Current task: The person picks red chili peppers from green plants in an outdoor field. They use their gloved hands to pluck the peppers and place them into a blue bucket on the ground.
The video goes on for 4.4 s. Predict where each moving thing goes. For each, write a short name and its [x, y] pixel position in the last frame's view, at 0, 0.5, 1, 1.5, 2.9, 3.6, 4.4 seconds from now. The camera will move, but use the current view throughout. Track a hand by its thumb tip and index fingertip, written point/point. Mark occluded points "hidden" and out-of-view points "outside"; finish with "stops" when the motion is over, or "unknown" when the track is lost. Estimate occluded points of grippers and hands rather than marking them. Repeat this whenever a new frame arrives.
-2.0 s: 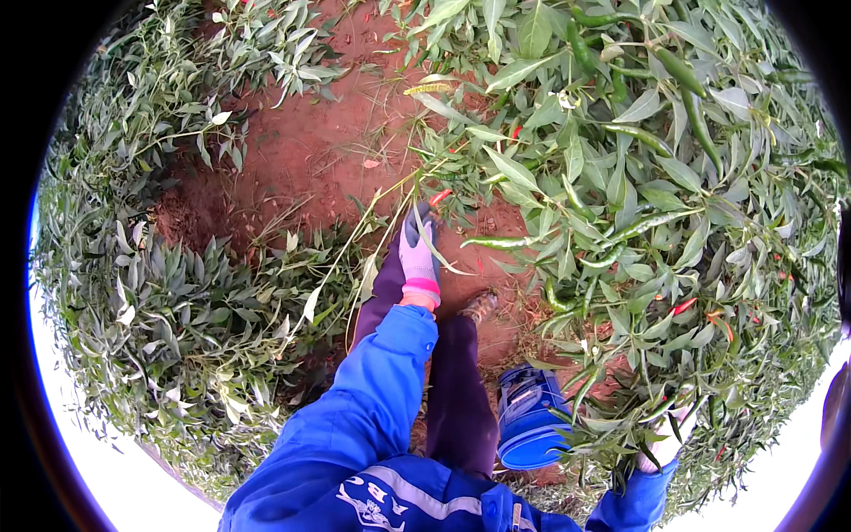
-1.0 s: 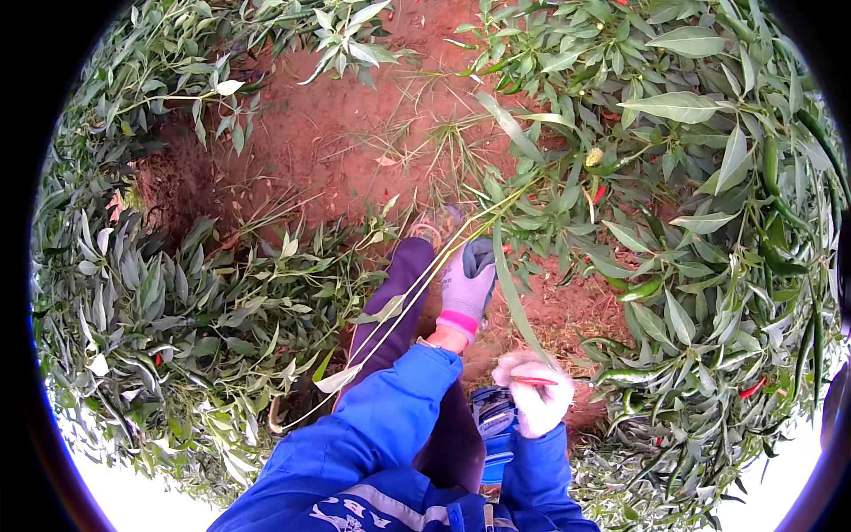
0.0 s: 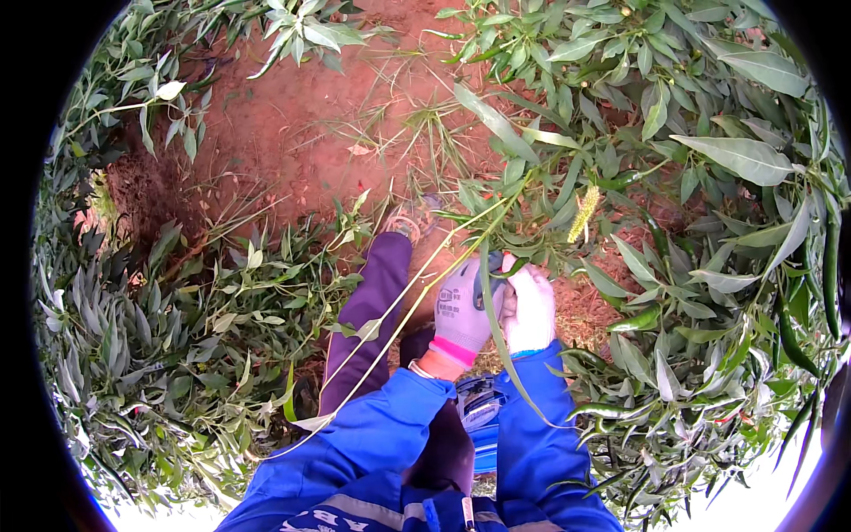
left hand: [501, 280]/[498, 263] [501, 282]/[503, 276] [496, 277]/[496, 276] [518, 283]/[509, 278] [514, 271]/[524, 270] [454, 229]/[486, 226] [535, 284]/[533, 267]
right hand: [515, 260]/[507, 267] [485, 325]/[493, 322] [594, 223]/[597, 217] [600, 265]/[593, 261] [545, 253]/[542, 240] [541, 249]/[545, 231] [531, 267]/[531, 252]

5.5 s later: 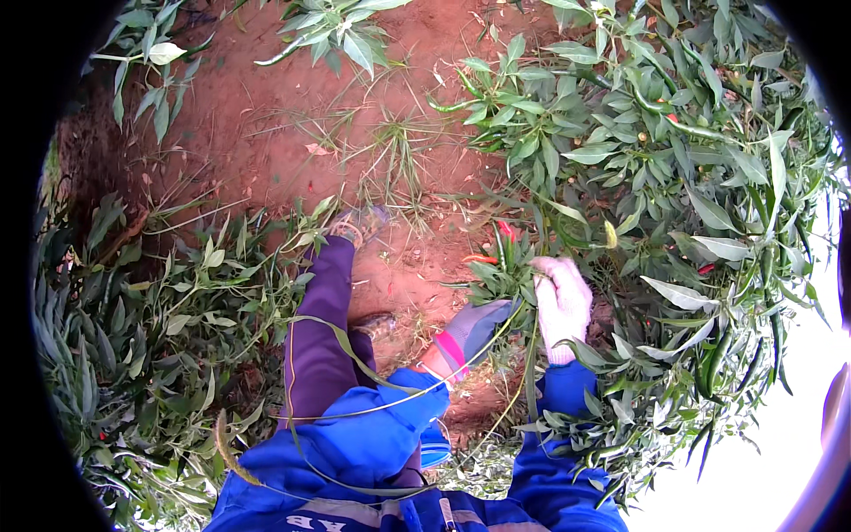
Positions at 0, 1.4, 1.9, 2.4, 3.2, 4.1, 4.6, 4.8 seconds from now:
handful of red chili peppers: hidden [584, 324] [543, 310] [542, 293] [502, 362] [434, 476] hidden hidden
left hand: [508, 308]/[519, 293] [516, 305]/[520, 280] [507, 309]/[520, 282] [495, 310]/[508, 290] [456, 292]/[466, 266] [428, 397]/[453, 357] [630, 455]/[659, 433] [632, 396]/[665, 376]
right hand: [545, 278]/[539, 262] [598, 310]/[570, 311] [530, 321]/[537, 288] [524, 294]/[526, 291] [504, 350]/[495, 345] [432, 495]/[425, 490] [658, 502]/[667, 483] [638, 434]/[640, 419]

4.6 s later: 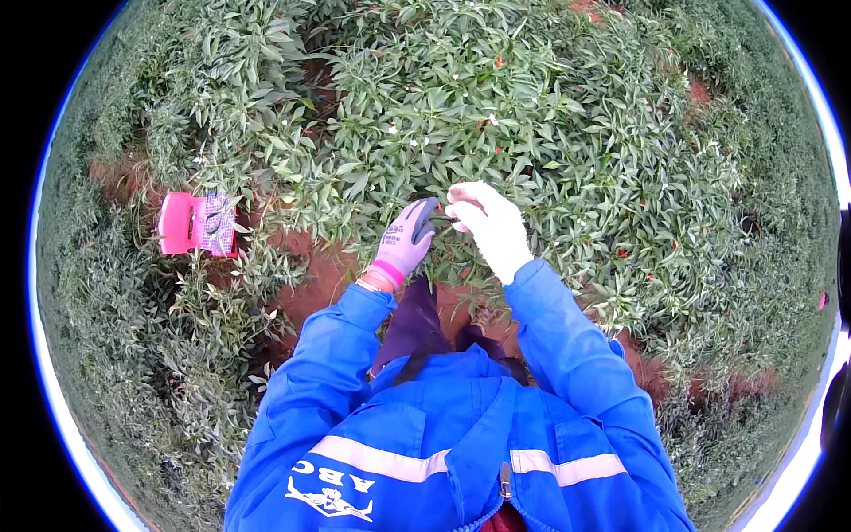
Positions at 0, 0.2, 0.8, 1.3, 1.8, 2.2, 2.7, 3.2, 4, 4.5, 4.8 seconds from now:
handful of red chili peppers: hidden hidden [471, 195] [477, 189] [478, 204] [471, 211] [463, 219] [454, 228] [464, 223] [471, 220] [478, 219]
left hand: [426, 230]/[429, 202] [419, 213]/[424, 182] [378, 215]/[378, 179] [383, 211]/[380, 178] [382, 210]/[380, 179] [382, 209]/[380, 178] [380, 211]/[378, 179] stops
right hand: [465, 212]/[460, 198] [470, 201]/[467, 195] [473, 211]/[473, 203] [471, 195]/[484, 197] [474, 212]/[478, 217] [472, 215]/[480, 216] [462, 202]/[461, 202] [458, 232]/[463, 225] [470, 231]/[474, 231] [470, 225]/[478, 229] [473, 221]/[480, 228]

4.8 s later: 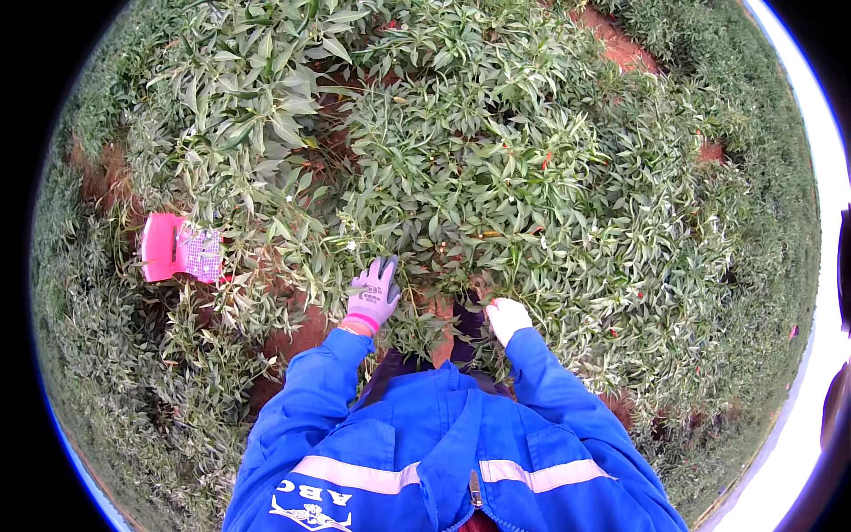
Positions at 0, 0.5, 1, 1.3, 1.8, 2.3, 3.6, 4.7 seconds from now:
handful of red chili peppers: [492, 303] [489, 321] [486, 293] [498, 274] [571, 264] [553, 277] hidden [505, 272]
leafy chili plant branch: hidden hidden hidden hidden hidden [516, 243] [455, 241] [435, 266]
left hand: [394, 293]/[392, 258] [400, 291]/[393, 257] [460, 293]/[463, 272] [487, 293]/[484, 283] [526, 230]/[526, 204] [499, 275]/[510, 260] [423, 259]/[426, 253] [404, 287]/[400, 283]
right hand: [487, 306]/[492, 309] [497, 313]/[487, 316] [496, 285]/[486, 281] [506, 274]/[499, 268] [577, 250]/[568, 256] [548, 263]/[544, 266] [523, 250]/[522, 245] [504, 267]/[503, 266]

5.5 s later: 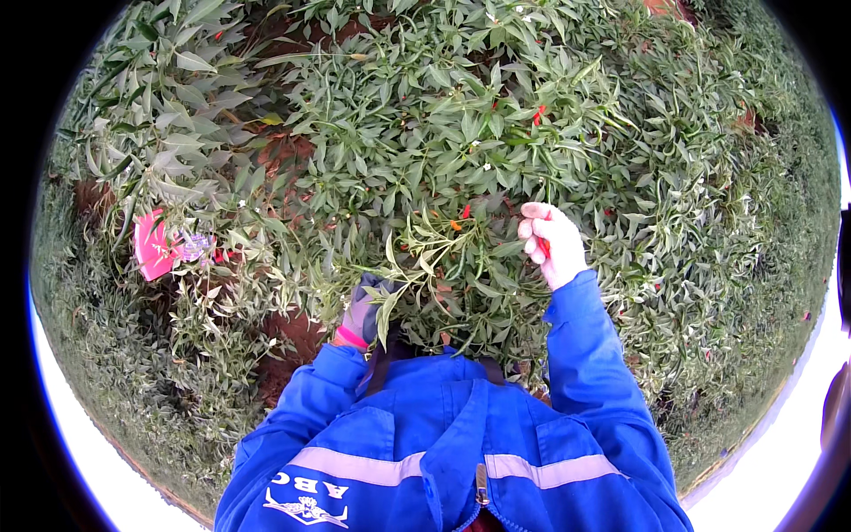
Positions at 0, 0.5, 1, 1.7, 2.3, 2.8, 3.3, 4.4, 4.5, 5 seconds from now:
handful of red chili peppers: [544, 247] [472, 208] [483, 220] [503, 231] [551, 236] [512, 255] [593, 208] [509, 157] [508, 154] [504, 204]
leafy chili plant branch: [423, 259] [425, 261] [425, 277] [442, 276] [438, 268] hidden hidden hidden hidden hidden
leafy chili plant branch: hidden hidden hidden hidden [533, 129] [533, 129] [533, 129] [531, 135] [533, 132] [510, 178]
left hand: [388, 289]/[393, 282] [384, 290]/[392, 279] [385, 289]/[393, 279] [394, 310]/[397, 292] [396, 301]/[401, 284] [489, 277]/[506, 233] [502, 193]/[505, 175] [464, 150]/[472, 145] [460, 160]/[468, 154] [432, 198]/[442, 192]
right hand: [534, 220]/[523, 212] [462, 214]/[470, 212] [475, 221]/[475, 227] [492, 232]/[488, 232] [553, 205]/[544, 207] [522, 251]/[512, 245] [599, 172]/[589, 161] [502, 157]/[516, 157] [502, 157]/[516, 154] [506, 192]/[498, 191]

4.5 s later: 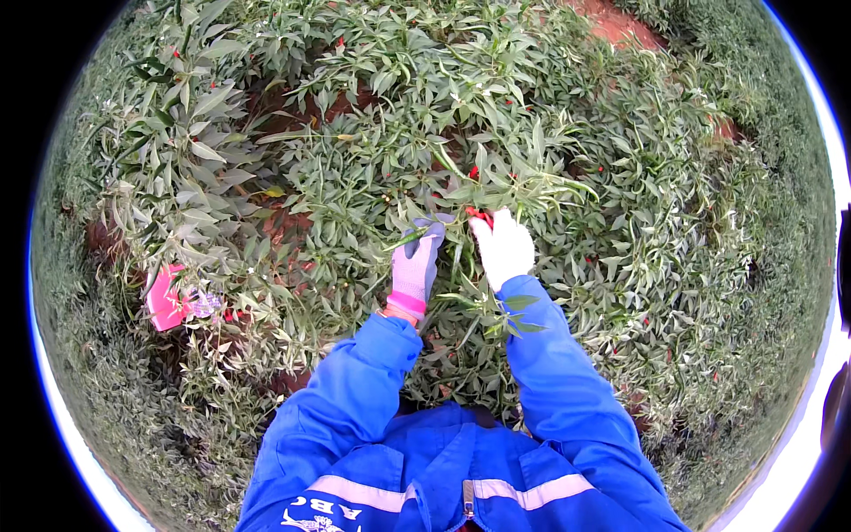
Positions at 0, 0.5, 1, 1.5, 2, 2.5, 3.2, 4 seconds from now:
handful of red chili peppers: [483, 218] [485, 265] [468, 286] [472, 267] [460, 300] [464, 295] [593, 449] hidden
leafy chili plant branch: [503, 196] [486, 240] [490, 262] [486, 255] [482, 288] [464, 283] [457, 289] [443, 337]
left hand: [437, 229]/[445, 223] [416, 266]/[425, 259] [427, 296]/[432, 283] [426, 295]/[432, 285] [414, 308]/[424, 301] [402, 307]/[410, 301] [382, 292]/[390, 284] [398, 355]/[406, 334]
right hand: [477, 222]/[491, 217] [486, 253]/[479, 253] [462, 299]/[469, 285] [464, 273]/[464, 282] [468, 299]/[474, 306] [453, 292]/[452, 304] [608, 448]/[601, 445] [446, 283]/[441, 260]

